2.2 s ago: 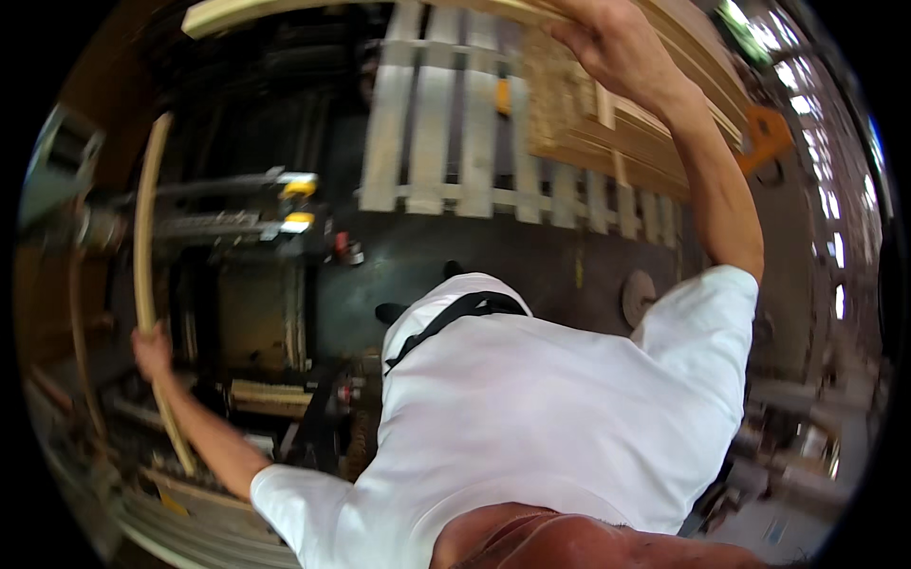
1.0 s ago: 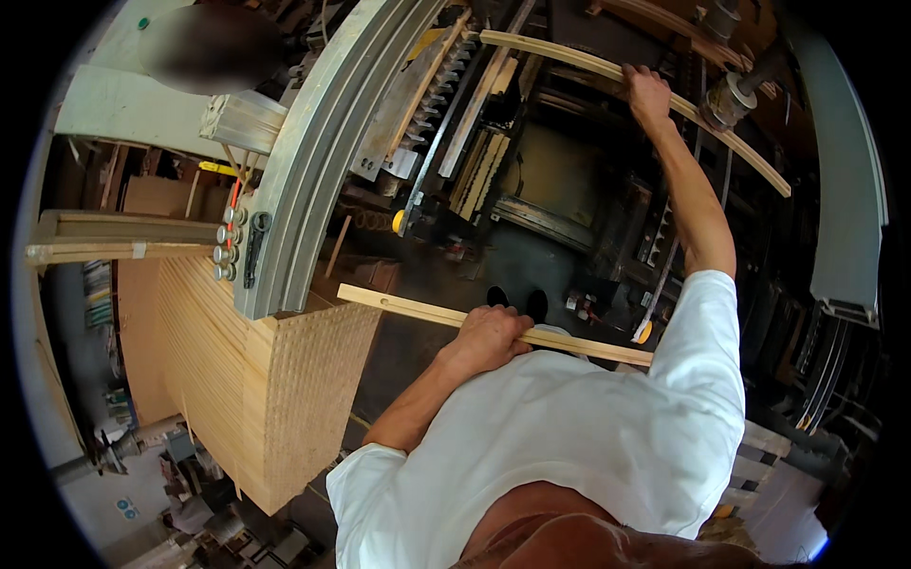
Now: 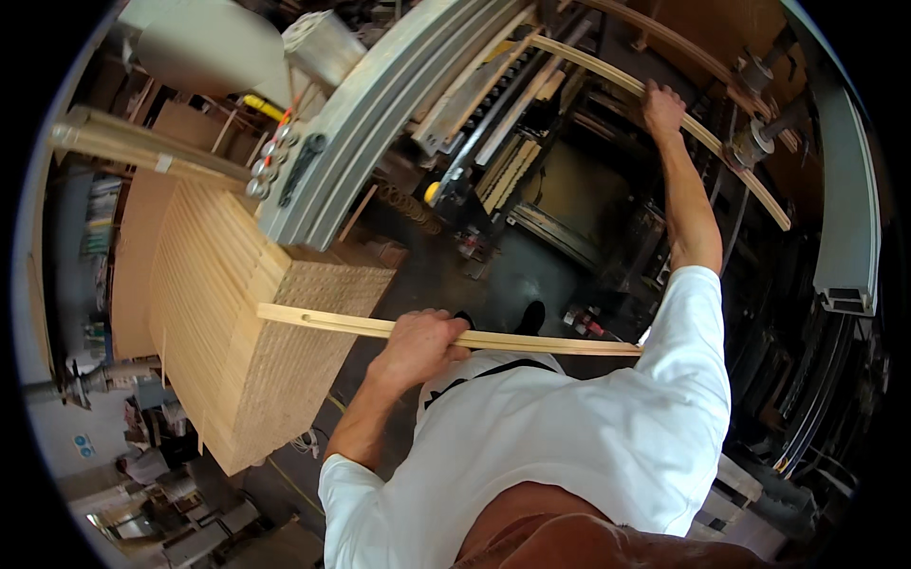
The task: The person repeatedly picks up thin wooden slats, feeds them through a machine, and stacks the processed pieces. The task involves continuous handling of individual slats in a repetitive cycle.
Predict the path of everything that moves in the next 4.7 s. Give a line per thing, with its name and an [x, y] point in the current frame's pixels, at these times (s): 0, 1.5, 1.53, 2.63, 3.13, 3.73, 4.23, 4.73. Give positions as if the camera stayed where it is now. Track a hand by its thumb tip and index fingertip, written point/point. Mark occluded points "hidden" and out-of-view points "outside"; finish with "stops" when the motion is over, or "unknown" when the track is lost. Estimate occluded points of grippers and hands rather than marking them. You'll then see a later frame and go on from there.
grooved wooden slat: hidden hidden hidden hidden hidden outside outside [641, 529]
left hand: [465, 352]/[460, 333] [183, 330]/[180, 330] [179, 326]/[176, 326] [235, 409]/[213, 389] [398, 470]/[424, 470] [482, 434]/[496, 418] [621, 232]/[631, 205] [670, 143]/[678, 111]
right hand: [650, 96]/[651, 86] [426, 397]/[435, 386] [418, 395]/[428, 384] [369, 414]/[373, 401] outside outside outside [632, 540]/[661, 523]

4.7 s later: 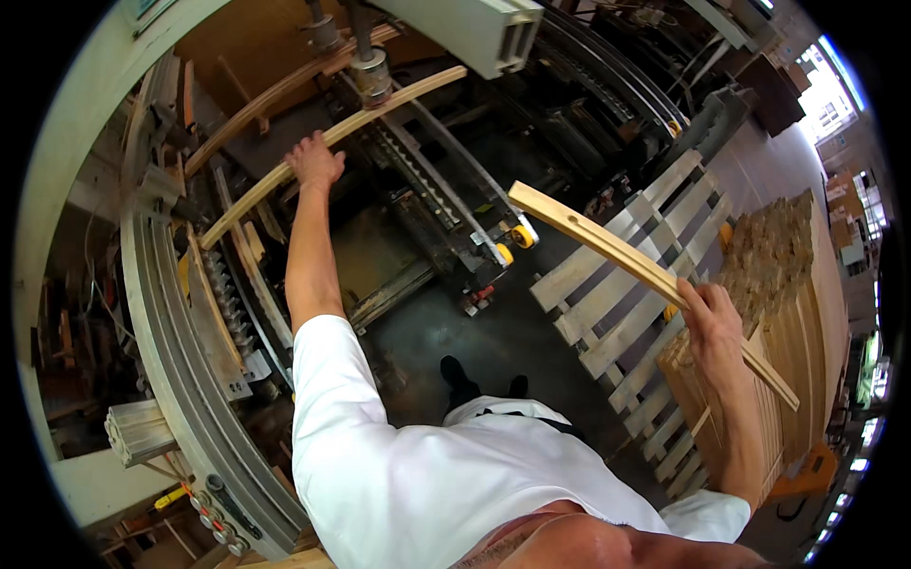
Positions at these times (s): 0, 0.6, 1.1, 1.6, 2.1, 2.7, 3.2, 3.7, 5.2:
grooved wooden slat: [322, 142] [423, 359] [438, 399] [444, 426] outside outside outside hidden hidden
grooved wooden slat: [686, 296] [377, 160] [322, 134] [316, 139] [306, 127] [316, 127] stops
left hand: [340, 158]/[317, 135] [470, 342]/[456, 331] [462, 389]/[442, 384] [466, 432]/[441, 431] outside outside outside outside [382, 285]/[360, 271]
right hand: [692, 311]/[682, 280] [353, 176]/[332, 174] [306, 151]/[298, 146] [296, 155]/[289, 153] [285, 146]/[282, 139] [329, 387]/[317, 381] [435, 415]/[427, 405] [617, 381]/[610, 376] [786, 337]/[789, 319]

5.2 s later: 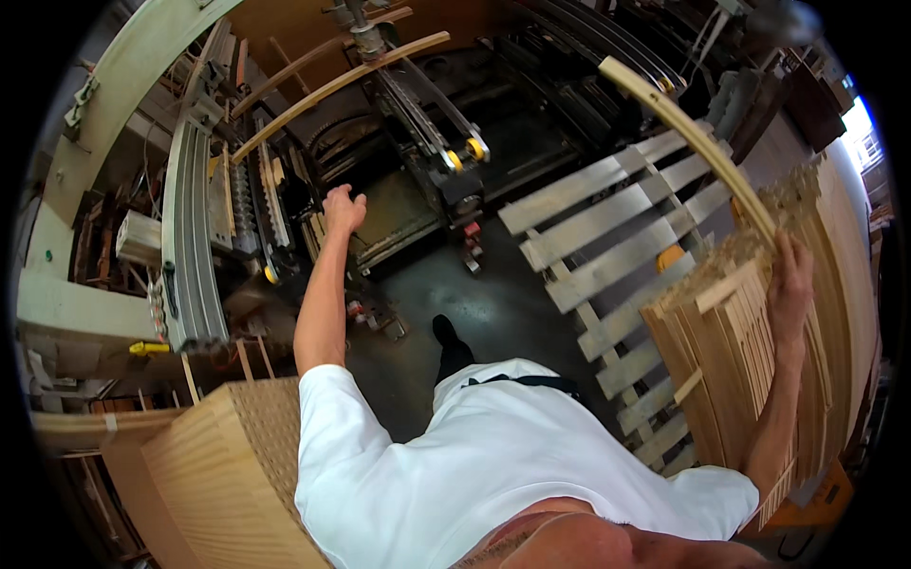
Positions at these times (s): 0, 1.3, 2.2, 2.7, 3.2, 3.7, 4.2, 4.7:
grooved wooden slat: [330, 85] [361, 244] [360, 264] [310, 411] outside outside hidden hidden
grooved wooden slat: [772, 235] [350, 102] [336, 90] stops
left hand: [361, 196]/[347, 185] [401, 233]/[391, 228] [391, 258]/[378, 255] [339, 418]/[318, 416] outside outside outside [363, 359]/[353, 329]
right hand: [782, 262]/[780, 233] [351, 106]/[340, 104] [335, 92]/[330, 90] [331, 84]/[335, 80] [273, 207]/[268, 200] [380, 344]/[374, 338] [405, 324]/[398, 317] [679, 242]/[674, 217]

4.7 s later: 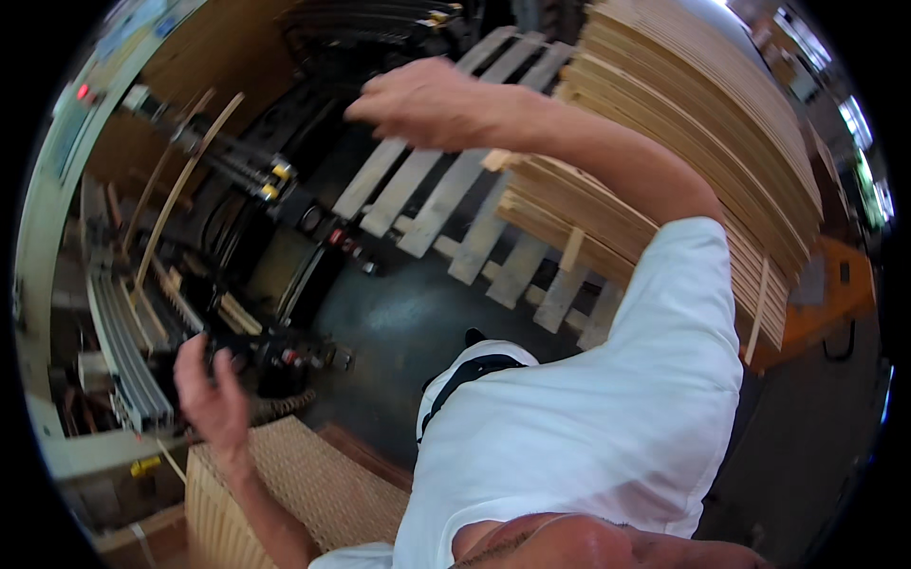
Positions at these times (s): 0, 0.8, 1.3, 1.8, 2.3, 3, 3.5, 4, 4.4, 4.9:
grooved wooden slat: [178, 182] [178, 182] [178, 182] [189, 198] [240, 277] [243, 307] [238, 316] [242, 344] [291, 408] outside
grooved wooden slat: hidden [717, 148] [506, 55] [331, 135] [234, 179] [207, 189] [209, 184] [196, 185] [175, 190] [175, 187]
left hand: [218, 361]/[200, 341] [363, 278]/[353, 268] [214, 230]/[201, 225] [197, 197]/[185, 192] [255, 258]/[252, 258] [260, 283]/[257, 286] [257, 296]/[254, 299] [259, 315]/[255, 317] [301, 374]/[298, 369] outside
right hand: [392, 127]/[370, 113] [722, 150]/[720, 130] [475, 57]/[441, 35] [264, 142]/[246, 134] [199, 191]/[189, 195] [179, 200]/[176, 201] [178, 199]/[175, 202] [168, 215]/[158, 207] [164, 244]/[158, 236] [221, 402]/[212, 405]

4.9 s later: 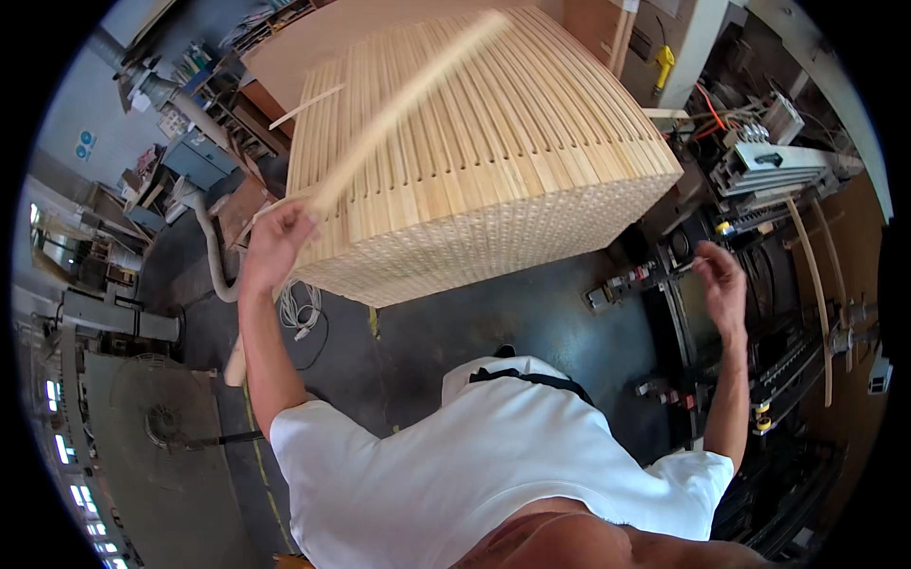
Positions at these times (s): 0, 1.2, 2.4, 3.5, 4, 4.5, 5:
grooved wooden slat: [821, 294] [821, 294] [821, 294] [821, 294] [817, 299] [774, 338] [742, 325]
grooved wooden slat: hidden hidden hidden outside [724, 537] [803, 401] [811, 314]
left hand: [319, 218]/[320, 207] [355, 203]/[343, 173] [540, 428]/[555, 423] [704, 369]/[709, 360] [804, 303]/[816, 290] [763, 358]/[768, 348] [730, 360]/[732, 348]
right hand: [698, 263]/[700, 247] [604, 365]/[608, 358] outside outside [731, 538]/[756, 526] [802, 403]/[811, 391] [805, 299]/[807, 294]

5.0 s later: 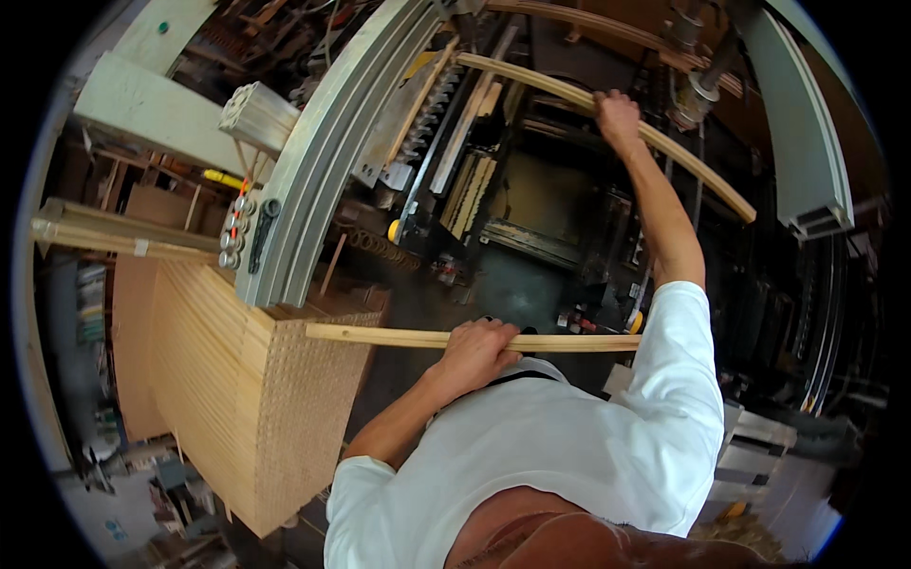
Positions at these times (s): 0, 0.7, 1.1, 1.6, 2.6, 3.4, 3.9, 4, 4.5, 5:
grooved wooden slat: [477, 340] [435, 370] [343, 437] [231, 509] [203, 440] hidden hidden hidden hidden hidden
grooved wooden slat: [623, 118] [619, 97] [619, 93] [617, 90] [617, 90] [617, 90] [617, 90] [617, 90] [617, 90] [606, 105]
grooved wooden slat: hidden hidden hidden hidden hidden hidden outside outside outside [689, 469]
left hand: [517, 358]/[513, 339] [442, 384]/[429, 363] [349, 462]/[334, 442] [238, 518]/[243, 512] [190, 428]/[194, 432] [366, 433]/[367, 416] [542, 427]/[549, 412] [541, 404]/[547, 389] [576, 178]/[578, 146] [614, 122]/[611, 97]
right hand: [602, 109]/[598, 99] [600, 89]/[594, 79] [600, 89]/[594, 79] [512, 108]/[516, 92] [443, 379]/[447, 373] outside outside outside outside [677, 481]/[700, 453]

